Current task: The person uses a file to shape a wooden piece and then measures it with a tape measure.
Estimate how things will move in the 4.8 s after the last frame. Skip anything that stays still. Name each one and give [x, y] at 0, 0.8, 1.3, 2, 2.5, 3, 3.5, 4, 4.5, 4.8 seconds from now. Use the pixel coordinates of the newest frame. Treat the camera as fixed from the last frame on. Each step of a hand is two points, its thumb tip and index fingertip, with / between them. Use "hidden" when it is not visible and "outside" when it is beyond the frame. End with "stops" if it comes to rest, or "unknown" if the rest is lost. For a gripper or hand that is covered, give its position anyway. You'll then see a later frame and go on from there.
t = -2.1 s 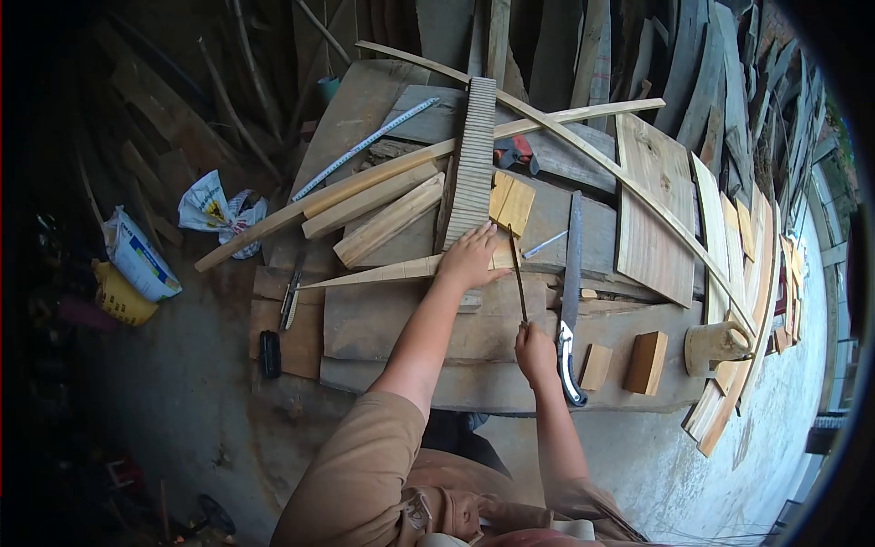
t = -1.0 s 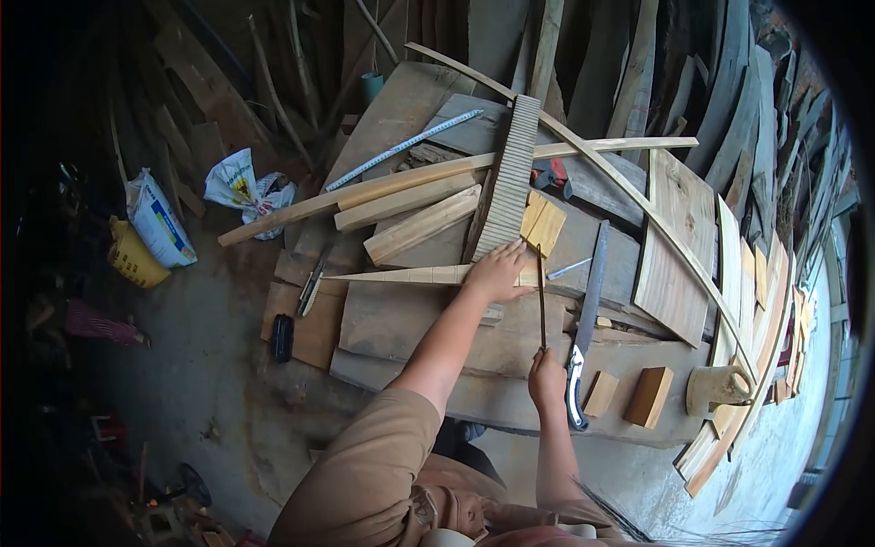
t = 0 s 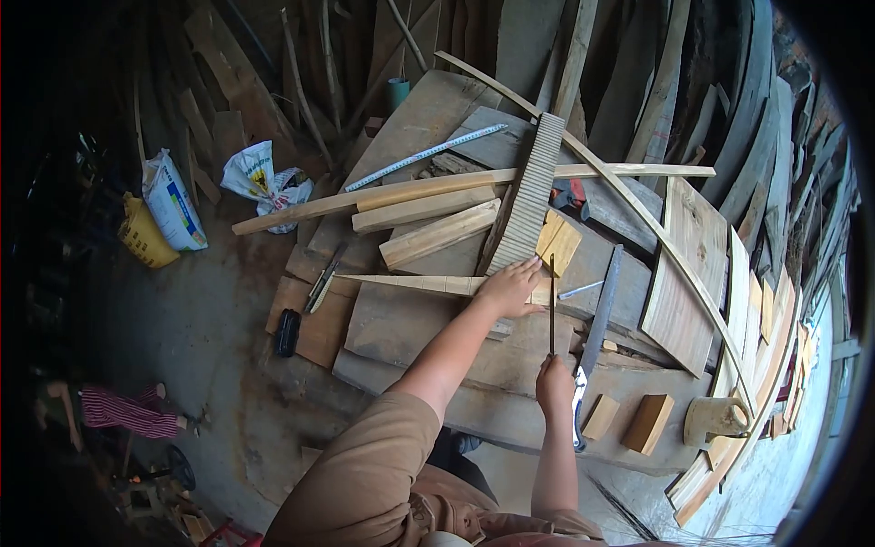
thin dark metal file blade: [552, 305] [553, 297] [553, 340] [551, 313] [551, 275] [553, 346] [552, 267] [553, 325] [551, 339] [553, 276]
right hand: [549, 357]/[550, 368] [549, 352]/[551, 362] [549, 393]/[550, 400] [542, 367]/[545, 376] [549, 325]/[551, 337] [548, 398]/[549, 406] [550, 319]/[551, 328] [551, 375]/[552, 385] [546, 396]/[547, 402] [550, 335]/[550, 341]

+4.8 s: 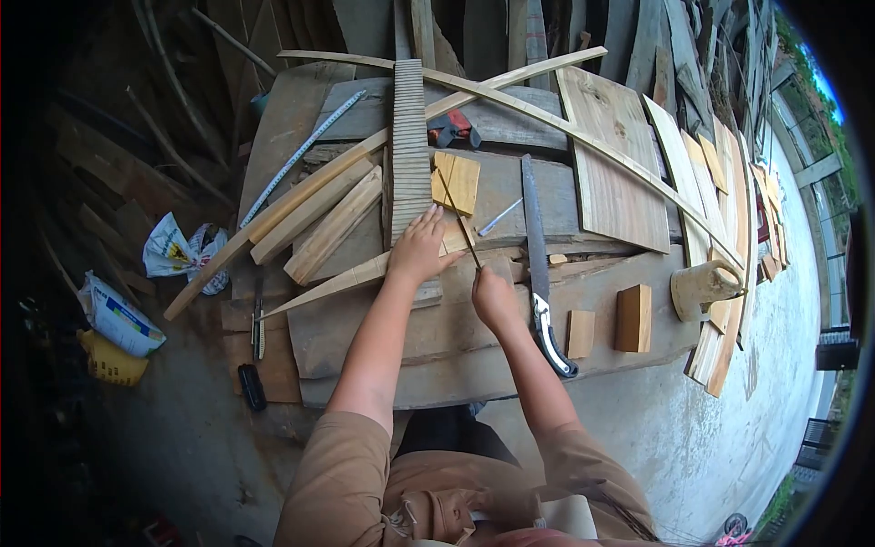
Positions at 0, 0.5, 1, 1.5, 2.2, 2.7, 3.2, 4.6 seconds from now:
thin dark metal file blade: [459, 219] [495, 264] [504, 305] [464, 197] [459, 215] [459, 213] [475, 254] [460, 210]
right hand: [482, 278]/[486, 284] [525, 328]/[529, 334] [524, 366]/[529, 369] [480, 256]/[489, 258] [483, 278]/[485, 279] [484, 275]/[485, 277] [496, 316]/[499, 318] [479, 271]/[480, 271]

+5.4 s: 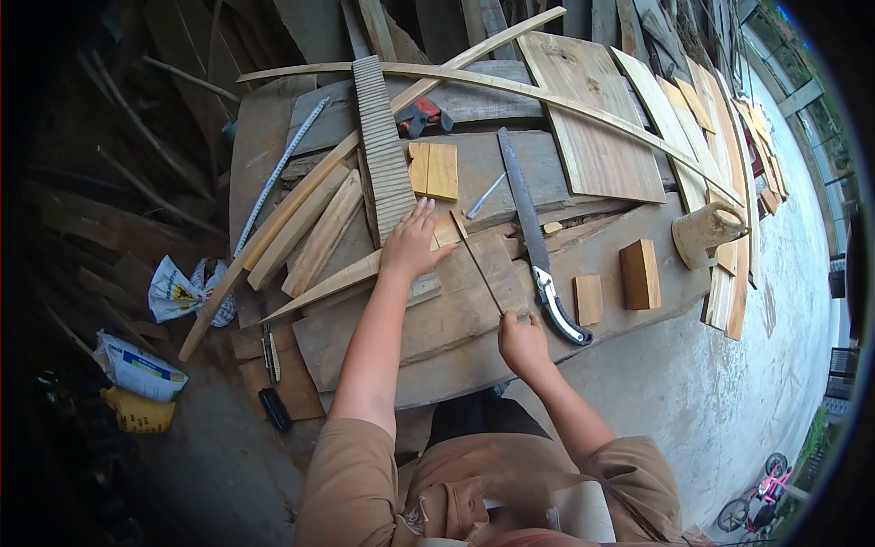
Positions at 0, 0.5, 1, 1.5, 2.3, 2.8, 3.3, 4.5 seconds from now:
thin dark metal file blade: [477, 265] [482, 266] [479, 267] [481, 268] [449, 208] [447, 203] [457, 224] [479, 262]
right hand: [504, 321]/[504, 317] [511, 321]/[513, 318] [509, 329]/[511, 326] [505, 320]/[507, 317] [482, 269]/[483, 267] [476, 263]/[479, 263] [486, 286]/[488, 285] [507, 321]/[509, 318]

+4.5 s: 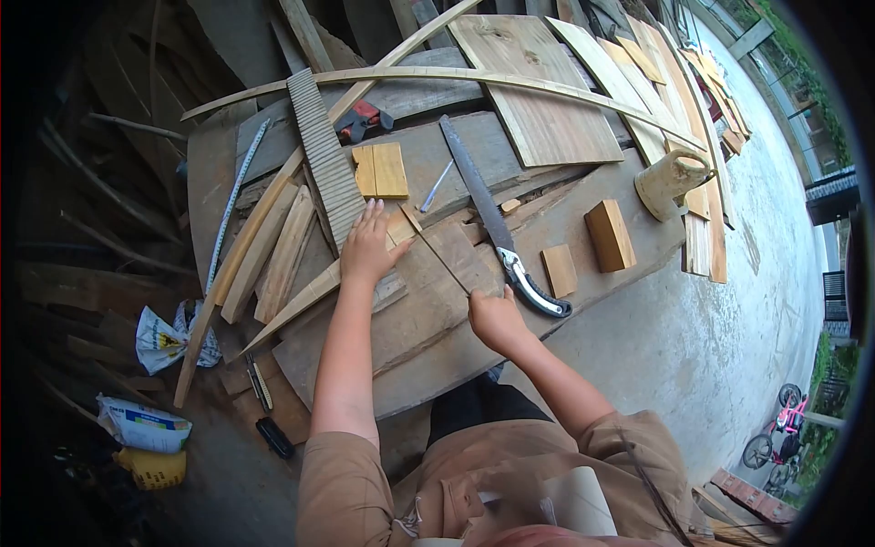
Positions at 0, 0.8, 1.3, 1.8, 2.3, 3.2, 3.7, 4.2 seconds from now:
thin dark metal file blade: [437, 254] [396, 201] [394, 198] [391, 197] [403, 211] [442, 253] [422, 232] [423, 232]
right hand: [477, 309]/[479, 305] [436, 255]/[435, 252] [427, 249]/[434, 259] [435, 250]/[437, 251] [449, 260]/[451, 262] [483, 301]/[488, 302] [465, 289]/[470, 291] [467, 287]/[473, 288]

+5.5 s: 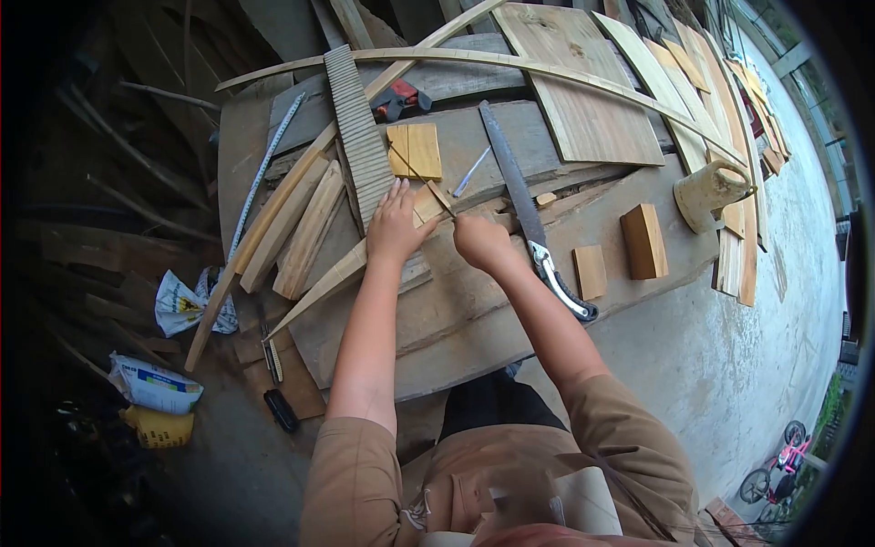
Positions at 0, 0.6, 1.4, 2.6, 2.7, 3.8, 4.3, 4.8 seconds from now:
thin dark metal file blade: [422, 181] [424, 185] [470, 235] [467, 236] [435, 193] [421, 177] [424, 181] [428, 185]
right hand: [466, 230]/[467, 234] [469, 232]/[473, 237] [505, 285]/[512, 290] [501, 290]/[506, 294] [473, 246]/[478, 252] [461, 227]/[463, 229] [467, 235]/[470, 239] [471, 240]/[473, 243]

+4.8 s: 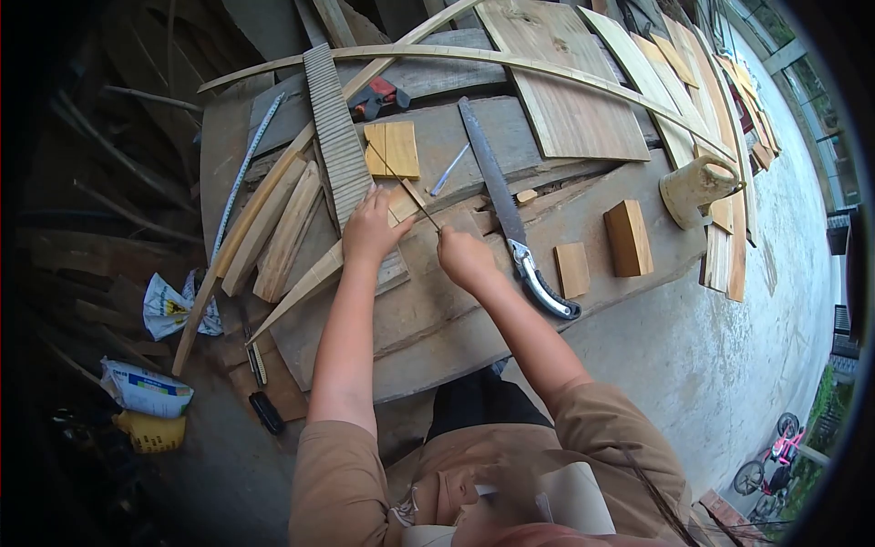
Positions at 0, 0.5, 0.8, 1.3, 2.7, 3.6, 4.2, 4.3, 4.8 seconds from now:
thin dark metal file blade: [403, 185] [414, 195] [426, 211] [424, 208] [444, 235] [439, 226] [445, 236] stops
right hand: [447, 241]/[450, 243] [454, 252]/[459, 255] [467, 269]/[470, 270] [465, 266]/[468, 270] [477, 294]/[487, 295] [474, 285]/[483, 287] [485, 295]/[494, 300] stops

